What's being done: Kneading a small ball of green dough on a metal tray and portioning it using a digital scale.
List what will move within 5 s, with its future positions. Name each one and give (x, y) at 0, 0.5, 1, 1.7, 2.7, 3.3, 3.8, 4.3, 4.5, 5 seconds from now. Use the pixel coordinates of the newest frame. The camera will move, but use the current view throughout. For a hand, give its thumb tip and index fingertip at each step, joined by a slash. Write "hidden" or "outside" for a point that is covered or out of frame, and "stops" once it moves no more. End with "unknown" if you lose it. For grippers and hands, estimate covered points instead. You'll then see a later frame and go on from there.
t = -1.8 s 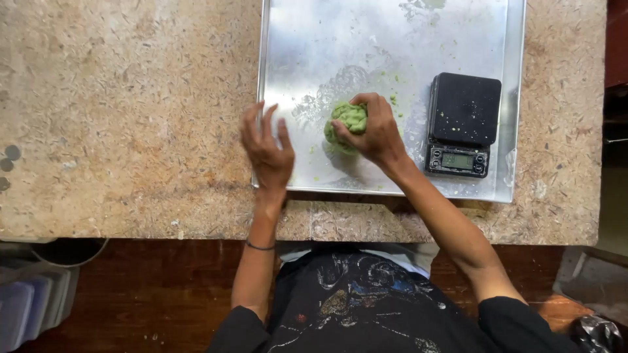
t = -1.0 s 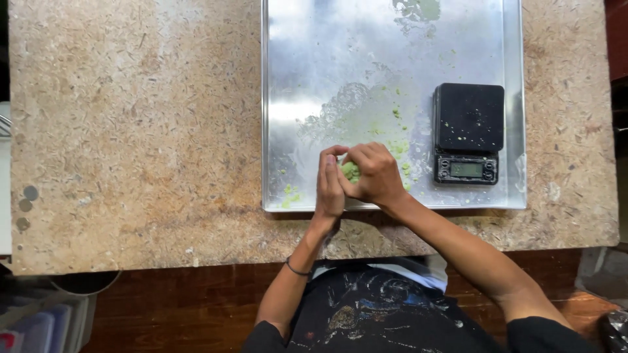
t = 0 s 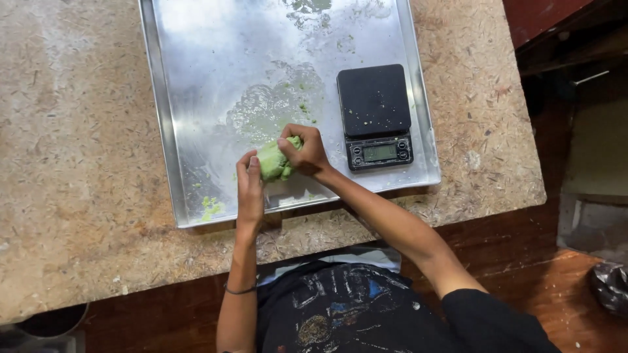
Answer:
green dough ball: (276, 159) (267, 148) (275, 166) hidden (266, 141) (263, 156) (263, 143) (262, 130) (262, 126) (262, 137)
left hand: (258, 160)/(260, 151) (279, 154)/(255, 124) (282, 185)/(279, 166) (290, 175)/(292, 152) (234, 143)/(227, 121) (261, 179)/(248, 140) (264, 158)/(274, 129) (255, 128)/(257, 112) (252, 119)/(251, 105) (262, 113)/(262, 96)
right hand: (276, 138)/(280, 145) (272, 128)/(266, 112) (256, 163)/(260, 144) (245, 187)/(232, 157) (247, 152)/(252, 132) (246, 166)/(252, 141) (232, 171)/(239, 158) (234, 141)/(241, 136) (237, 132)/(245, 130) (231, 127)/(239, 129)

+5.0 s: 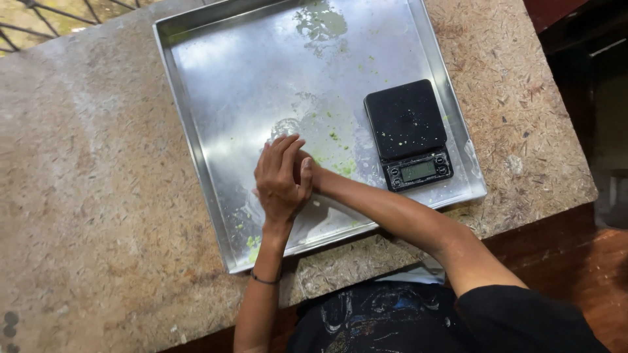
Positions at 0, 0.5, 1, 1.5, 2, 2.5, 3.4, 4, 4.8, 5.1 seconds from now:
green dough ball: (305, 179) (308, 192) (303, 187) (300, 204) (306, 189) (312, 176) (302, 165) (313, 202) (308, 186) (306, 180)
left hand: (309, 159)/(304, 141) (315, 207)/(291, 173) (328, 211)/(313, 181) (302, 206)/(291, 189) (302, 195)/(306, 179) (292, 169)/(295, 156) (310, 193)/(275, 166) (311, 224)/(304, 188) (307, 155)/(317, 140) (299, 133)/(309, 125)
right hand: (270, 170)/(277, 170) (299, 195)/(289, 180) (285, 190)/(291, 170) (276, 219)/(279, 192) (281, 199)/(290, 199) (269, 191)/(279, 192) (284, 133)/(285, 142) (298, 210)/(305, 184) (287, 182)/(286, 167) (288, 163)/(282, 153)

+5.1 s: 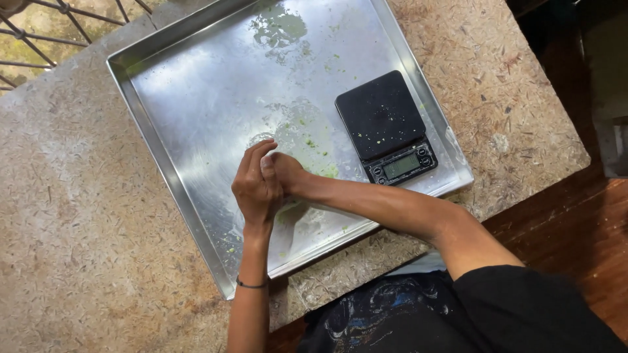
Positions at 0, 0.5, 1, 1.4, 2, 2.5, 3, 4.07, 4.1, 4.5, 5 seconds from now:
green dough ball: (285, 199) (287, 181) (311, 193) (302, 196) (288, 185) (277, 176) (298, 179) hidden hidden hidden (279, 188)
left hand: (264, 158)/(276, 144) (298, 186)/(284, 164) (322, 209)/(296, 177) (270, 208)/(259, 179) (306, 153)/(303, 136) (302, 132)/(306, 119) (311, 211)/(264, 192) (329, 206)/(319, 179) (333, 201)/(321, 173) (304, 168)/(293, 152) (287, 145)/(284, 131)
right hand: (266, 183)/(258, 172) (281, 181)/(264, 175) (295, 212)/(292, 179) (287, 215)/(291, 184) (280, 176)/(286, 164) (279, 157)/(285, 150) (286, 151)/(292, 159) (281, 210)/(286, 199) (281, 208)/(286, 197) (271, 184)/(280, 177) (262, 155)/(274, 153)

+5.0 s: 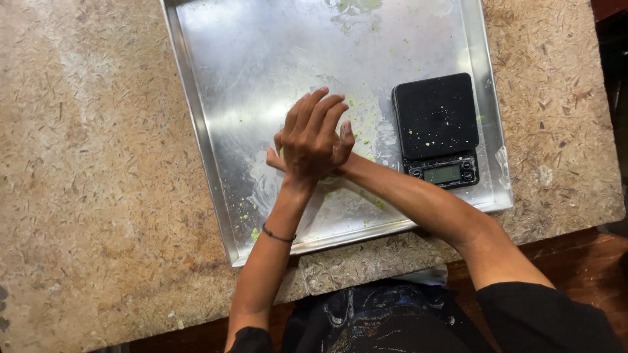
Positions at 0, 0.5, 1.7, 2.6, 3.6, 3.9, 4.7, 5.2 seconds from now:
green dough ball: (316, 165) (321, 172) (331, 164) hidden (309, 203) (300, 226) (318, 187) (307, 166)
left hand: (350, 123)/(347, 106) (340, 194)/(303, 165) (328, 173)/(332, 152) (317, 132)/(319, 116) (317, 219)/(300, 187) (293, 243)/(279, 213) (316, 190)/(318, 169) (304, 158)/(295, 144)
right hand: (301, 126)/(311, 127) (319, 135)/(315, 150) (318, 186)/(320, 175) (292, 149)/(300, 146) (321, 194)/(301, 177) (294, 224)/(293, 207) (290, 201)/(285, 193) (294, 182)/(291, 172)

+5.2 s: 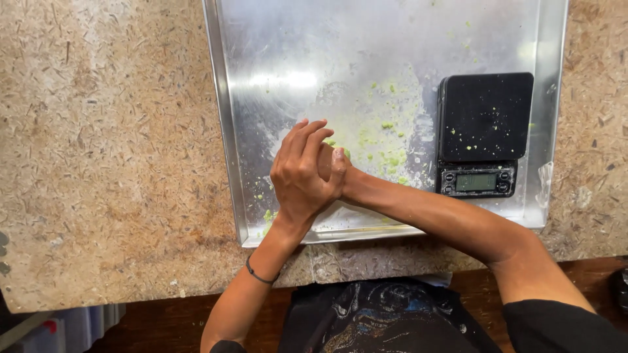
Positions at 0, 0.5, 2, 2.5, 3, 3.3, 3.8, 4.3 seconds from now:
green dough ball: (334, 155) (306, 181) (371, 187) (370, 185) (349, 184) hidden hidden hidden
left hand: (340, 151)/(331, 133) (386, 156)/(378, 136) outside outside (391, 310)/(398, 263) (417, 179)/(409, 139) (395, 157)/(393, 113) (394, 135)/(393, 93)
right hand: (313, 167)/(312, 156) (304, 168)/(304, 154) (340, 193)/(351, 177) (340, 191)/(349, 174) (331, 195)/(338, 179) (339, 163)/(342, 152) (356, 134)/(360, 131) (343, 117)/(349, 120)

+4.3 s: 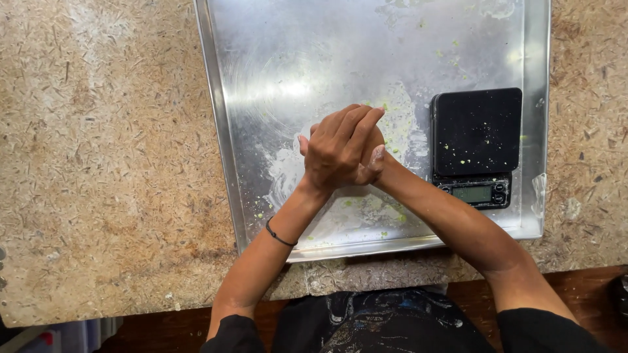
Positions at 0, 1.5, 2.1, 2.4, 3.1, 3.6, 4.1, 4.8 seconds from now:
green dough ball: hidden (359, 213) hidden hidden hidden (369, 187) (320, 249) (305, 215)
left hand: (383, 150)/(381, 109) (358, 219)/(337, 187) (411, 244)/(414, 215) (425, 229)/(425, 197) (404, 181)/(407, 153) (323, 243)/(326, 231) (278, 279)/(272, 261) (234, 254)/(225, 235)
right hand: (336, 129)/(342, 132) (342, 208)/(341, 197) (352, 204)/(353, 188) (356, 188)/(362, 175) (340, 163)/(353, 158) (340, 172)/(353, 173) (306, 238)/(308, 224) (290, 227)/(295, 193)

